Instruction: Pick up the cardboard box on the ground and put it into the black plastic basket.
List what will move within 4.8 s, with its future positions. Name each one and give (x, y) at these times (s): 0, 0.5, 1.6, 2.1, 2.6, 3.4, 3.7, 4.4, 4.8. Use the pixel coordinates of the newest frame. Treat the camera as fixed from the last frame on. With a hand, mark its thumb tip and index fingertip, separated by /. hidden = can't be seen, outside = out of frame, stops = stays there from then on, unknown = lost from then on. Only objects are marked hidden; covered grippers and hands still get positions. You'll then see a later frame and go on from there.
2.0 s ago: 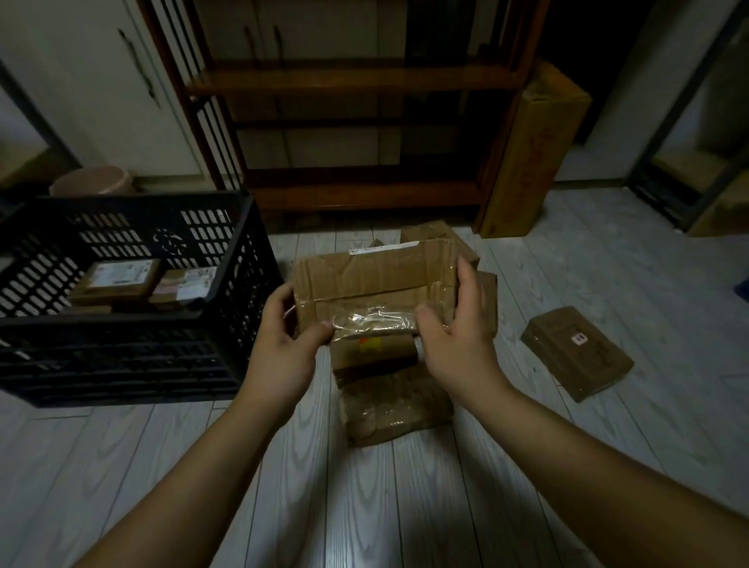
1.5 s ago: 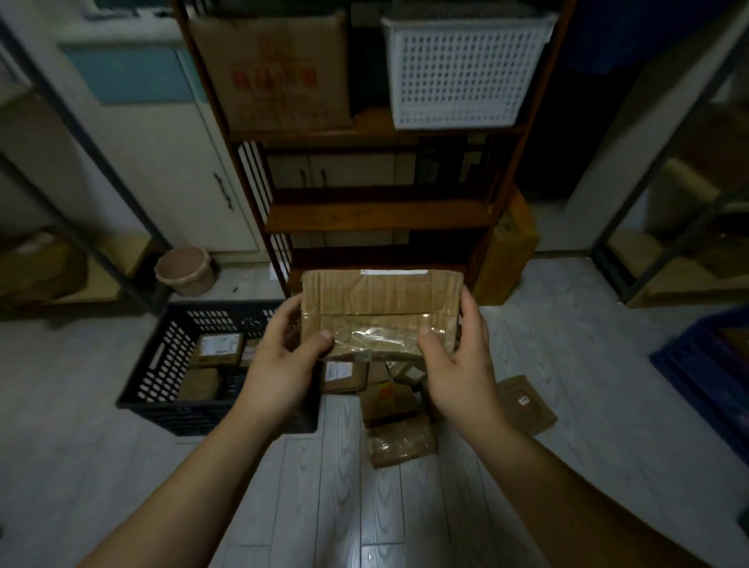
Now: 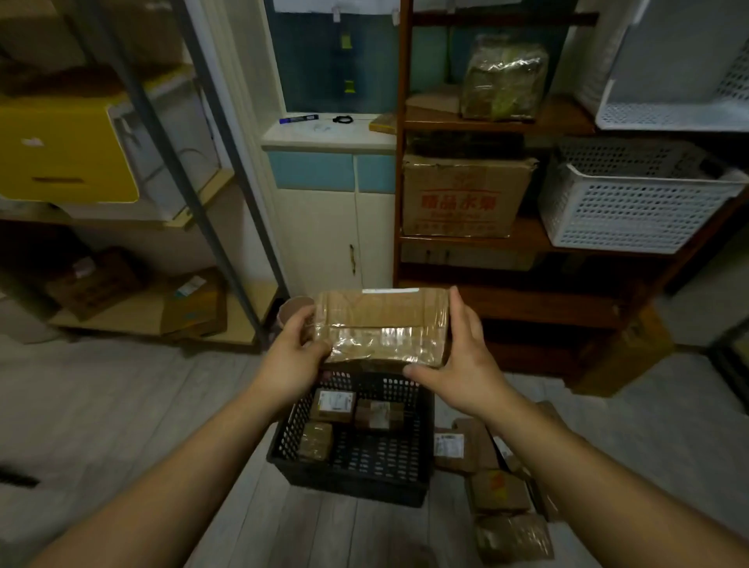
tape-wrapped cardboard box: (382, 328) (340, 295) (344, 433) (344, 435) (350, 447) stops
left hand: (329, 337)/(320, 302) (327, 291)/(298, 264) (320, 441)/(330, 413) (316, 445)/(325, 416) (324, 434)/(322, 417) (322, 440)/(323, 421) (317, 434)/(318, 408) (346, 408)/(357, 359) (508, 490)/(524, 409)
right hand: (403, 370)/(455, 281) (338, 327)/(374, 269) (329, 454)/(350, 422) (315, 454)/(343, 430) (338, 468)/(346, 453) (345, 470)/(346, 462) (344, 440)/(355, 421) (438, 443)/(470, 424) outside

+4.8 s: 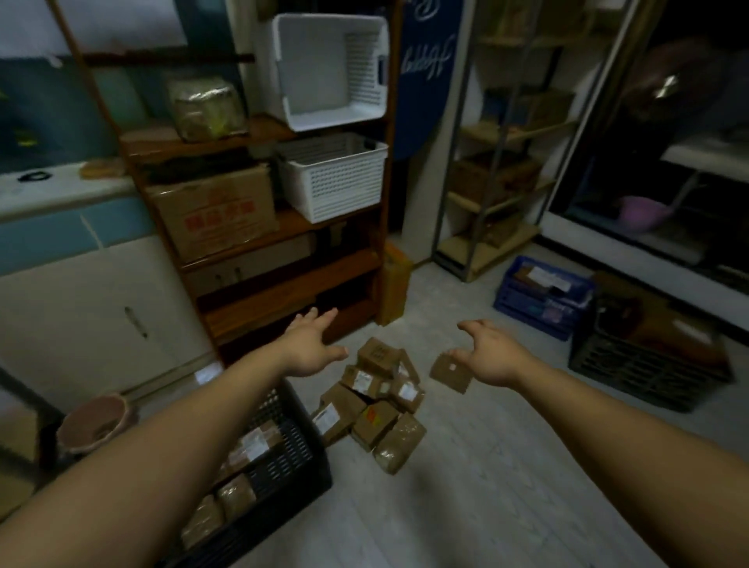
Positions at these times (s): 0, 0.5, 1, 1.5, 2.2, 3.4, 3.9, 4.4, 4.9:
flat cardboard box with rabbit drawing: (452, 371) (452, 371) (452, 371) (452, 371) (452, 371) (445, 283) (474, 191) (502, 142) (377, 193)
left hand: (348, 346)/(334, 303) (485, 320)/(460, 291) (492, 256)/(472, 242) (488, 265)/(462, 262) (464, 353)/(447, 351) (458, 291)/(443, 282) (491, 195)/(471, 179) (530, 152)/(490, 135) (399, 217)/(343, 203)
right hand: (445, 347)/(459, 319) (570, 320)/(574, 298) (554, 264)/(558, 254) (536, 255)/(530, 249) (479, 343)/(475, 335) (460, 292)/(459, 274) (495, 202)/(493, 176) (523, 163)/(519, 128) (408, 214)/(391, 178)

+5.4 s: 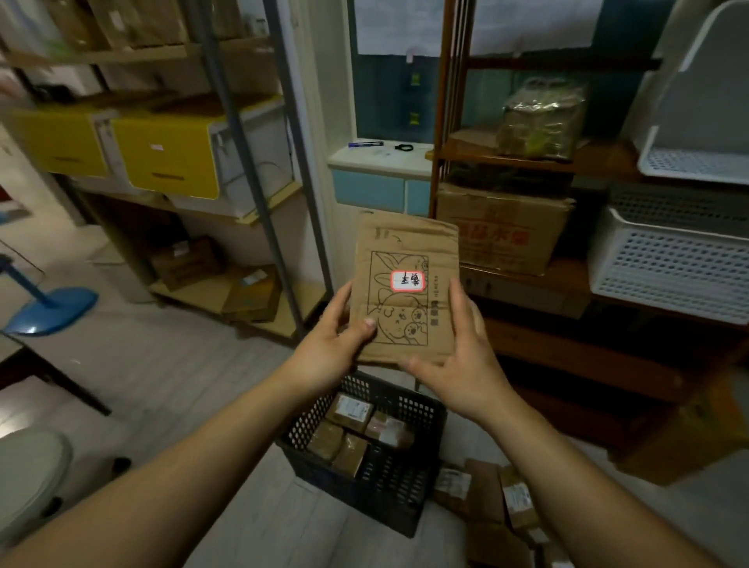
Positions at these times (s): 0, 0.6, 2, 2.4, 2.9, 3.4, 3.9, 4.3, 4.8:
flat cardboard box with rabbit drawing: (405, 289) (366, 275) (375, 458) (376, 465) stops
left hand: (375, 313)/(359, 271) (345, 307)/(349, 257) (359, 466)/(367, 457) (361, 467)/(367, 460) (356, 449)/(364, 433) (323, 407)/(332, 396) (356, 440)/(381, 392) outside/(548, 546) outside
right hand: (397, 358)/(451, 272) (352, 323)/(386, 269) (373, 478)/(381, 452) (373, 483)/(382, 462) (367, 456)/(374, 443) (377, 430)/(390, 423) (408, 512)/(457, 488) outside outside

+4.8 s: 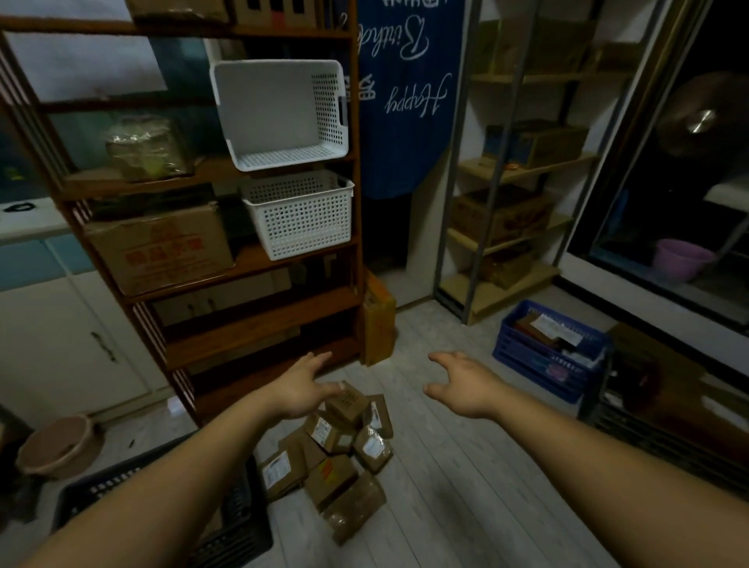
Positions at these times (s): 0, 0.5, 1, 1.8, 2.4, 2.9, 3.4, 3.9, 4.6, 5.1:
square cardboard box with printed Chinese characters: (348, 404) (348, 404) (348, 404) (345, 401) (335, 368) (324, 307) (312, 252) (278, 246) (73, 333) (10, 350)
left hand: (346, 382)/(333, 348) (326, 327)/(309, 318) (339, 346)/(327, 346) (350, 404)/(342, 400) (336, 379)/(323, 363) (315, 313)/(302, 306) (316, 262)/(292, 260) (266, 273)/(219, 241) (30, 373)/outside outside
right hand: (421, 382)/(430, 347) (381, 321)/(389, 305) (376, 325)/(375, 319) (353, 399)/(352, 393) (345, 372)/(348, 353) (336, 311)/(335, 292) (335, 243)/(339, 235) (315, 245)/(311, 220) (104, 371)/(116, 301) (37, 373)/(53, 320)

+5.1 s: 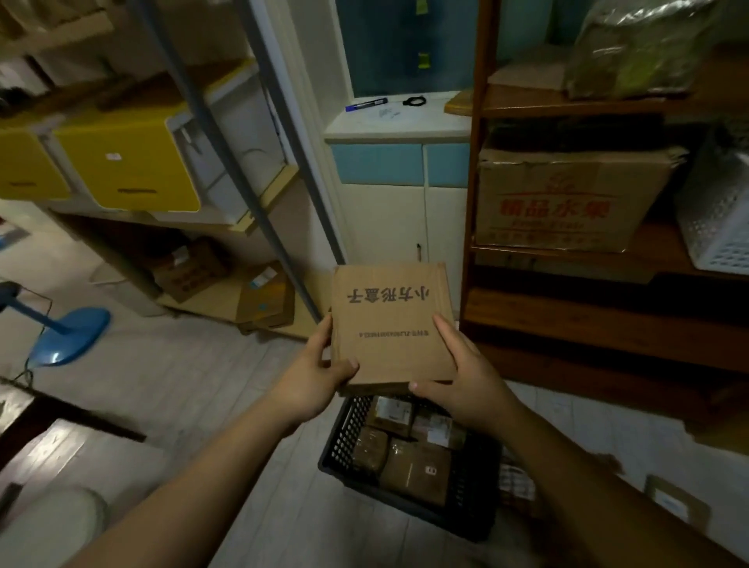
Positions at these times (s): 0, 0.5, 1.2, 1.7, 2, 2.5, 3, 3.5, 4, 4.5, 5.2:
square cardboard box with printed Chinese characters: (392, 324) (358, 339) (380, 398) (385, 408) stops
left hand: (355, 357)/(332, 302) (321, 348)/(328, 316) (362, 413)/(363, 388) (372, 426)/(373, 404) (366, 412)/(363, 403) (323, 384)/(327, 360) (419, 454)/(440, 385) outside outside outside (660, 536)/(638, 511)
right hand: (409, 381)/(437, 307) (331, 368)/(364, 335) (375, 421)/(396, 395) (380, 434)/(396, 408) (375, 421)/(391, 402) (368, 406)/(388, 395) (487, 528)/(559, 495) outside outside outside (687, 546)/(685, 529)

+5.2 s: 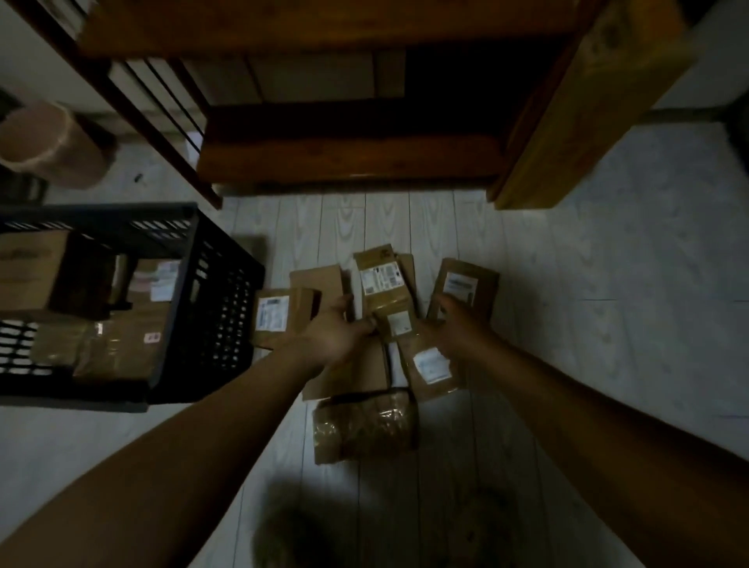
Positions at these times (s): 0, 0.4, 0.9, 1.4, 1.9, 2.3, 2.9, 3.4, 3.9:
long cardboard box with white labels: (385, 289) (384, 287) (380, 217) (369, 214) outside hidden hidden hidden hidden
left hand: (374, 317)/(361, 294) (378, 298)/(384, 307) (344, 254)/(355, 243) (358, 265)/(341, 233) outside unknown
right hand: (418, 319)/(427, 298) (391, 285)/(396, 281) (377, 267)/(392, 227) (365, 268)/(400, 213) outside unknown

